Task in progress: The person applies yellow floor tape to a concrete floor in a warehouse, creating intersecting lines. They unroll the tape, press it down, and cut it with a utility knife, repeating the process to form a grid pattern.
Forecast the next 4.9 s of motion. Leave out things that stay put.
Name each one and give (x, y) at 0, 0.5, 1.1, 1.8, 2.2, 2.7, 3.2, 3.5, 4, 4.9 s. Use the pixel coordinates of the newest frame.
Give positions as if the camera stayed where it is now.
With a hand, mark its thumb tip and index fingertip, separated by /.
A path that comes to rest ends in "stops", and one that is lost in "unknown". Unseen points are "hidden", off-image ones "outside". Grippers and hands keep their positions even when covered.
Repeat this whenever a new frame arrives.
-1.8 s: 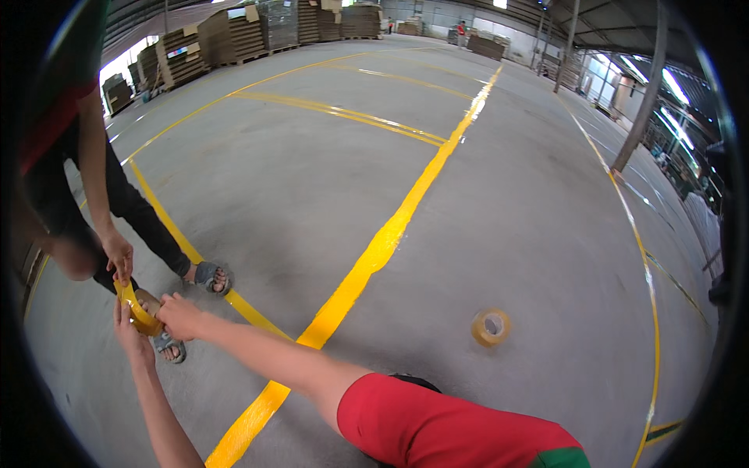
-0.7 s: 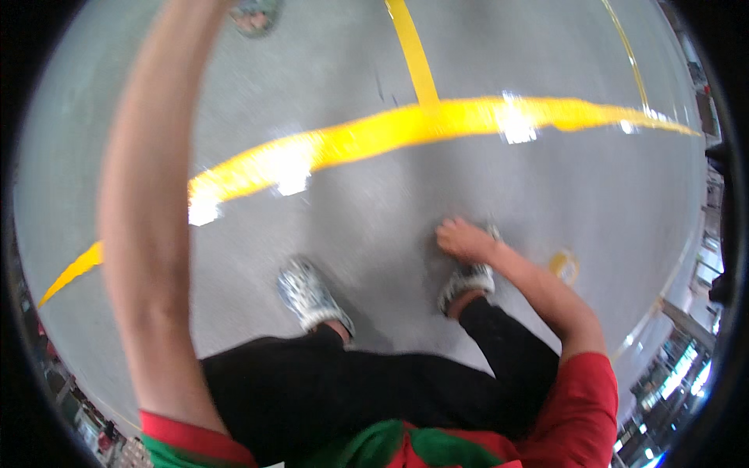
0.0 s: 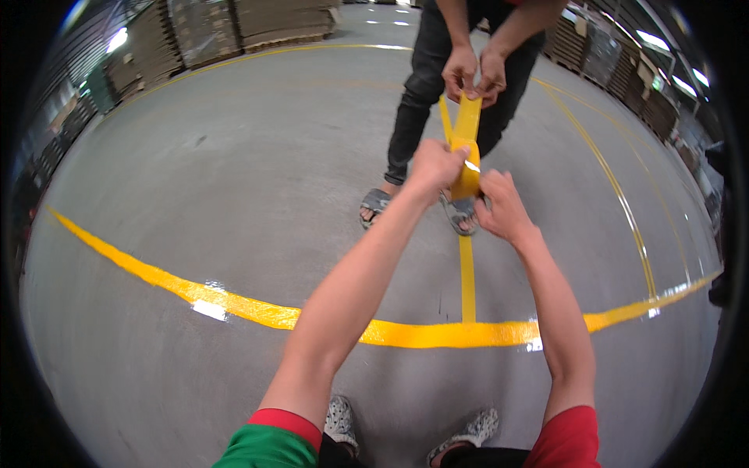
yellow tape roll: (465, 170) (467, 179) (460, 156) (450, 201) (450, 177) (425, 218) (428, 217) (431, 225) (429, 214) (430, 238)
thin metal blade: hidden hidden hidden hidden hidden (412, 235) (413, 224) (420, 243) (419, 234) (422, 255)
left hand: (466, 153)/(455, 164) (440, 211)/(439, 204) (437, 173)/(435, 171) (438, 234)/(436, 219) (437, 204)/(431, 198) (395, 249)/(396, 246) (399, 234)/(399, 231) (400, 252)/(399, 250) (398, 241)/(396, 241) (399, 264)/(396, 262)
right hand: (481, 202)/(481, 194) (472, 211)/(475, 202) (473, 177)/(474, 164) (466, 224)/(470, 209) (471, 200)/(472, 186) (442, 247)/(443, 243) (448, 237)/(447, 233) (449, 253)/(448, 249) (448, 242)/(448, 240) (444, 268)/(443, 261)

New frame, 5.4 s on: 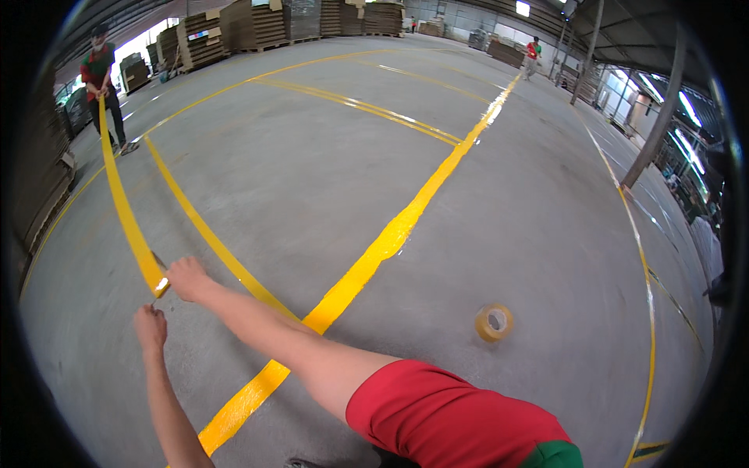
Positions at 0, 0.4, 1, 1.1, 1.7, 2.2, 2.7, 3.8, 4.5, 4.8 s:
yellow tape roll: (156, 276) (253, 376) (227, 339) (233, 341) (280, 371) (305, 385) (304, 386) (296, 391) stops
thin metal blade: (157, 298) (266, 389) (240, 358) (247, 357) hidden hidden (299, 406) (290, 413) (286, 413) hidden
left hand: (156, 314)/(154, 314) (266, 401)/(263, 400) (246, 374)/(237, 380) (253, 376)/(243, 382) (305, 401)/(293, 408) (283, 384)/(278, 402) (274, 351)/(282, 354) (279, 373)/(283, 376) stops
right hand: (181, 286)/(177, 280) (288, 376)/(280, 370) (264, 341)/(261, 338) (269, 341)/(267, 339) (297, 387)/(297, 372) (304, 390)/(316, 391) (300, 387)/(314, 391) (291, 390)/(302, 393) (288, 392)/(301, 396) (284, 393)/(301, 396)

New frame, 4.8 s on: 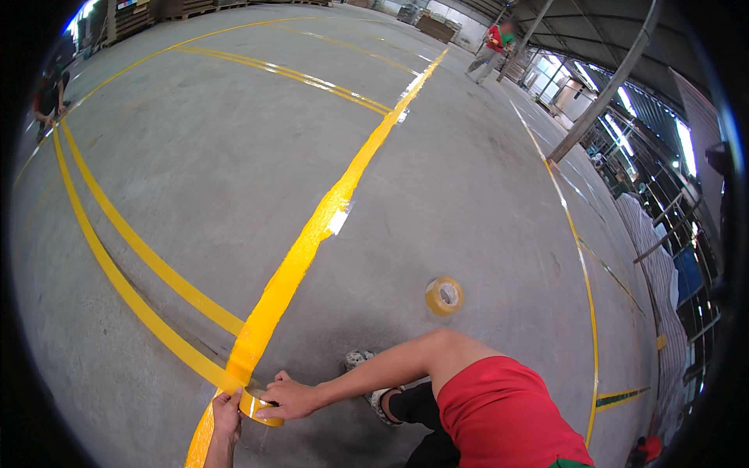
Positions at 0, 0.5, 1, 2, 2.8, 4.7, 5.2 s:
yellow tape roll: (262, 407) (261, 405) (265, 404) (271, 411) (291, 384) (278, 385) (278, 385)
left hand: (238, 389)/(243, 388) (239, 389)/(241, 381) (252, 392)/(246, 381) (248, 393)/(248, 386) (252, 362)/(265, 363) unknown
right hand: (259, 416)/(275, 412) (258, 413)/(271, 403) (268, 413)/(268, 382) (275, 415)/(262, 382) (318, 405)/(307, 395) (276, 390)/(297, 393) (276, 389)/(296, 392)

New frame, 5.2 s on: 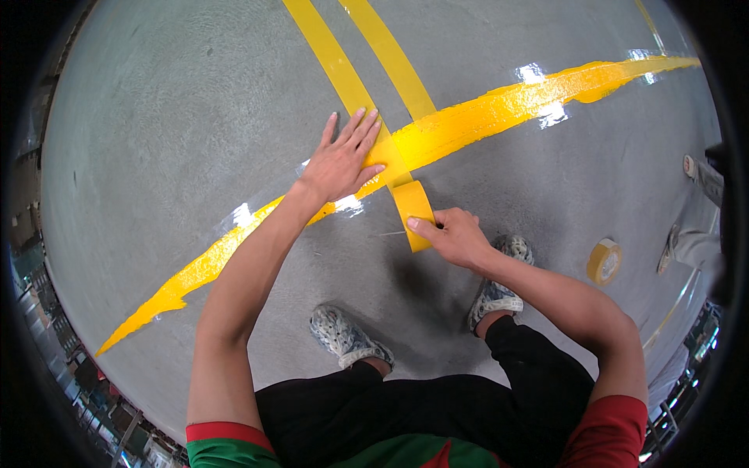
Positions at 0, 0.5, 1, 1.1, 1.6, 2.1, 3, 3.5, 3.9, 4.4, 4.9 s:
yellow tape roll: (414, 215) (414, 214) (416, 214) (416, 215) (422, 213) (422, 213) (441, 175) (436, 184) (431, 192) (411, 221) (422, 223)
thin metal blade: (396, 233) (397, 231) (397, 232) (397, 232) (401, 232) (403, 231) hidden hidden hidden (394, 91) (384, 104)
left hand: (381, 166)/(377, 121) (372, 129)/(365, 90) (389, 118)/(357, 77) (387, 129)/(360, 81) (383, 134)/(362, 77) (381, 120)/(366, 78) (424, 136)/(420, 121) (425, 155)/(419, 159) (414, 160)/(393, 151) (411, 182)/(408, 179) (417, 190)/(405, 180)
right hand: (411, 222)/(423, 236) (409, 222)/(426, 233) (413, 219)/(430, 234) (414, 221)/(431, 234) (418, 221)/(431, 231) (422, 221)/(433, 234) (488, 178)/(493, 158) (438, 100)/(426, 105) (338, 113)/(324, 111) (384, 115)/(381, 113) (378, 133)/(380, 126)

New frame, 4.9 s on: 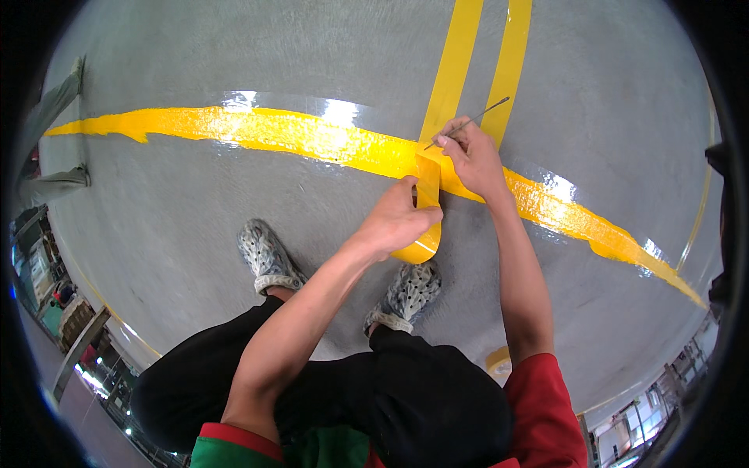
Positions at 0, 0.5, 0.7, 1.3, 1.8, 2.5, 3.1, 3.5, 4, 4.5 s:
yellow tape roll: (417, 238) (417, 240) (416, 241) (443, 281) (280, 200) (261, 62) outside hidden hidden hidden
thin metal blade: (467, 123) (464, 121) (463, 118) (459, 109) (405, 174) (349, 242) (356, 240) hidden hidden hidden
left hand: (436, 213)/(430, 192) (430, 200)/(425, 200) (425, 202)/(422, 205) (458, 265)/(451, 254) (294, 179)/(291, 161) (264, 39)/(253, 25) outside unknown
right hand: (443, 139)/(447, 134) (441, 137)/(446, 132) (442, 133)/(446, 128) (440, 126)/(445, 120) (444, 222)/(448, 219) (376, 243)/(370, 235) (385, 237)/(380, 230) (367, 224)/(360, 209) (346, 395)/(354, 299) (148, 380)/(165, 349)

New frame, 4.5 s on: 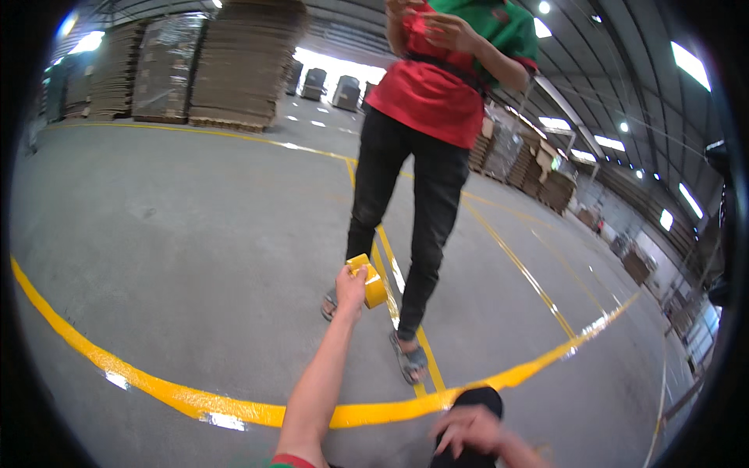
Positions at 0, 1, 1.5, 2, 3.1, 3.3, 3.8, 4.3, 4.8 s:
yellow tape roll: (367, 282) (230, 246) (150, 330) (130, 385) (123, 332) (112, 323) (119, 313) (81, 335) hidden
clear brownish tape roll: hidden (530, 457) (418, 413) (412, 418) (414, 400) (406, 399) (328, 365) (213, 286) hidden
thin metal blade: hidden (379, 452) (379, 452) hidden hidden hidden hidden (181, 300) hidden
left hand: (363, 264)/(361, 261) (235, 232)/(237, 233) (146, 295)/(142, 292) (111, 366)/(112, 362) (124, 319)/(118, 320) (115, 310)/(107, 308) (121, 302)/(116, 299) (80, 320)/(78, 319) unknown
right hand: (445, 426)/(434, 426) (526, 453)/(545, 448) (411, 432)/(400, 426) (399, 440)/(394, 429) (399, 415)/(400, 408) (390, 417)/(392, 409) (381, 409)/(383, 399) (206, 310)/(211, 305) (217, 392)/(219, 385)

